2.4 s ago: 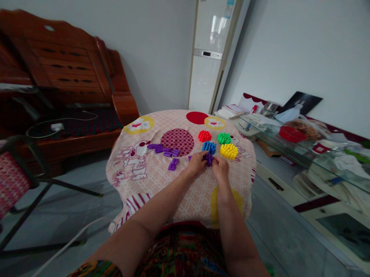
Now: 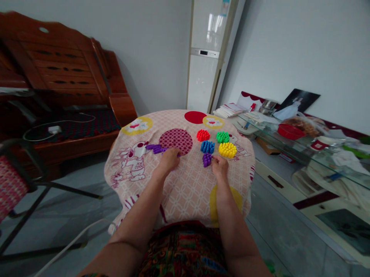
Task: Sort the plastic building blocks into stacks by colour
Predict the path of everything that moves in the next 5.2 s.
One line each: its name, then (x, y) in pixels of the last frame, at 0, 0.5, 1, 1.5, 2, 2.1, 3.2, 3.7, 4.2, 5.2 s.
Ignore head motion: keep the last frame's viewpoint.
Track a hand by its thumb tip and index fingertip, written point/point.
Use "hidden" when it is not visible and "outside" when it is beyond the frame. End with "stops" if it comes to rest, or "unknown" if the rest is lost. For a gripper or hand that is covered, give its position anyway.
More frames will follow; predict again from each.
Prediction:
purple block: (179, 155) (201, 155) (202, 160) hidden hidden hidden hidden hidden hidden hidden
purple block: (171, 167) (171, 167) (171, 167) (190, 163) (211, 159) (212, 159) hidden hidden hidden hidden
left hand: (178, 158)/(182, 156) (201, 156)/(202, 157) (196, 156)/(199, 155) (173, 167)/(173, 164) (209, 160)/(210, 159) (213, 159)/(212, 159) (199, 157)/(207, 154) (185, 149)/(187, 145) (166, 147)/(166, 148) (205, 154)/(208, 152)

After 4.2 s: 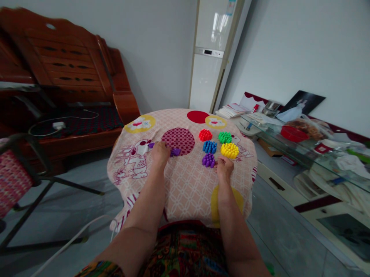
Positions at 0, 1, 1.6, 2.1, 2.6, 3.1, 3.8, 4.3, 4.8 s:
purple block: (176, 152) (176, 152) (177, 151) (178, 150) (191, 150) (191, 148) (201, 156) (202, 157) hidden
purple block: (168, 153) (168, 153) (168, 153) (177, 153) (184, 153) (191, 154) (179, 158) (179, 158) (184, 159)
left hand: (168, 146)/(168, 146) (207, 154)/(210, 151) (187, 145)/(190, 143) (179, 151)/(179, 148) (193, 153)/(195, 148) (193, 152)/(193, 145) (199, 161)/(205, 151) (193, 158)/(199, 149) (183, 159)/(183, 158)

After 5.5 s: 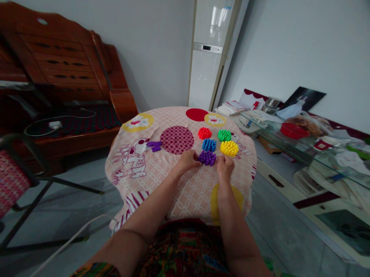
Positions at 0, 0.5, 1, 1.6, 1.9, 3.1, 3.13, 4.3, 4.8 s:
purple block: (152, 144) (152, 144) (159, 144) (174, 146) (181, 147) (194, 161) (194, 161) (193, 158) (195, 150)
purple block: (156, 148) (156, 148) (157, 152) (158, 156) (161, 156) stops
left hand: (199, 164)/(197, 159) (198, 163)/(197, 160) (163, 146)/(161, 143) (173, 147)/(174, 146) (179, 145)/(183, 143) (192, 155)/(196, 154) (191, 156)/(195, 154) (191, 160)/(192, 158) (196, 153)/(197, 152)

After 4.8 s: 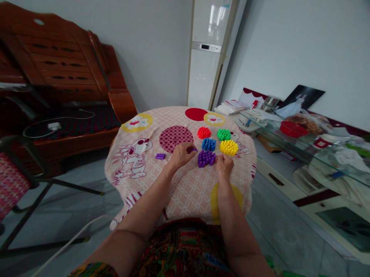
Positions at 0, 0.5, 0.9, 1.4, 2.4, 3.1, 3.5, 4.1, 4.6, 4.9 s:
purple block: (195, 150) (213, 156) (209, 156) hidden hidden hidden hidden hidden hidden hidden
purple block: (160, 156) (160, 156) (160, 156) (172, 155) (201, 153) (218, 162) (216, 162) hidden hidden hidden
bunch of purple blocks: (206, 158) (206, 158) (206, 158) (206, 158) (206, 158) (206, 158) (208, 159) (209, 160) (209, 156) (211, 151)
left hand: (196, 152)/(197, 152) (212, 163)/(213, 163) (207, 162)/(208, 161) (167, 156)/(167, 151) (201, 156)/(204, 152) (216, 165)/(220, 163) (213, 165)/(218, 162) (206, 171)/(205, 147) (201, 165)/(202, 145) (214, 172)/(220, 159)
right hand: (220, 155)/(218, 162) (220, 154)/(216, 160) (220, 155)/(217, 161) (220, 155)/(219, 162) (222, 155)/(218, 159) (226, 154)/(220, 158) (224, 154)/(219, 157) (222, 155)/(218, 160) (229, 155)/(224, 156) (240, 144)/(240, 145)

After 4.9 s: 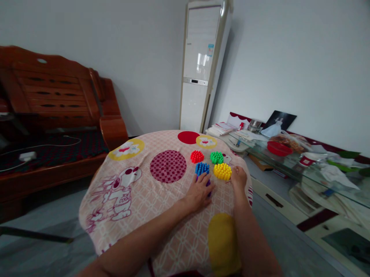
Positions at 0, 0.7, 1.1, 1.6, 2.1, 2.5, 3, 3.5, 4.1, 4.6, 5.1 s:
bunch of purple blocks: (205, 185) (165, 163) (164, 161) (162, 159) hidden hidden hidden hidden hidden hidden hidden
bunch of blue blocks: (202, 168) (172, 173) (172, 173) (170, 174) (173, 186) (173, 193) (173, 193) (171, 195) (161, 195) hidden hidden
bunch of yellow blocks: (223, 172) (183, 173) (189, 180) (185, 175) (181, 165) (181, 165) (181, 165) (174, 168) (162, 164) (167, 171) (166, 160)
bunch of red blocks: (197, 157) (197, 157) (197, 157) (180, 154) (180, 153) (176, 154) hidden hidden hidden hidden hidden
bunch of green blocks: (217, 158) (217, 158) (217, 159) (184, 164) (183, 162) (192, 163) (178, 162) (174, 162) (177, 169) (181, 168) (181, 167)
left hand: (211, 201)/(215, 186) (165, 161)/(164, 153) (165, 158)/(163, 154) (166, 154)/(167, 152) (177, 151)/(180, 148) (188, 176)/(190, 170) (163, 163)/(165, 157) (164, 171)/(161, 156) (169, 156)/(171, 147) (173, 206)/(174, 184) (160, 176)/(167, 164)
right hand: (234, 168)/(234, 167) (173, 165)/(171, 160) (222, 151)/(224, 152) (178, 158)/(176, 155) (188, 146)/(185, 146) (181, 152)/(182, 157) (205, 159)/(204, 159) (192, 197)/(188, 172) (181, 176)/(177, 164) (196, 197)/(191, 191) (190, 164)/(188, 162)

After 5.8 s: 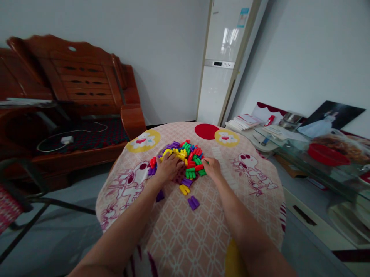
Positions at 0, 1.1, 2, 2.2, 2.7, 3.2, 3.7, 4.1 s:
bunch of yellow blocks: (175, 155) (180, 169) hidden hidden hidden hidden hidden hidden
left hand: (182, 163)/(182, 162) (182, 155)/(185, 152) (179, 160)/(181, 150) (190, 189)/(195, 180) (186, 171)/(189, 170) (178, 148)/(181, 145) stops

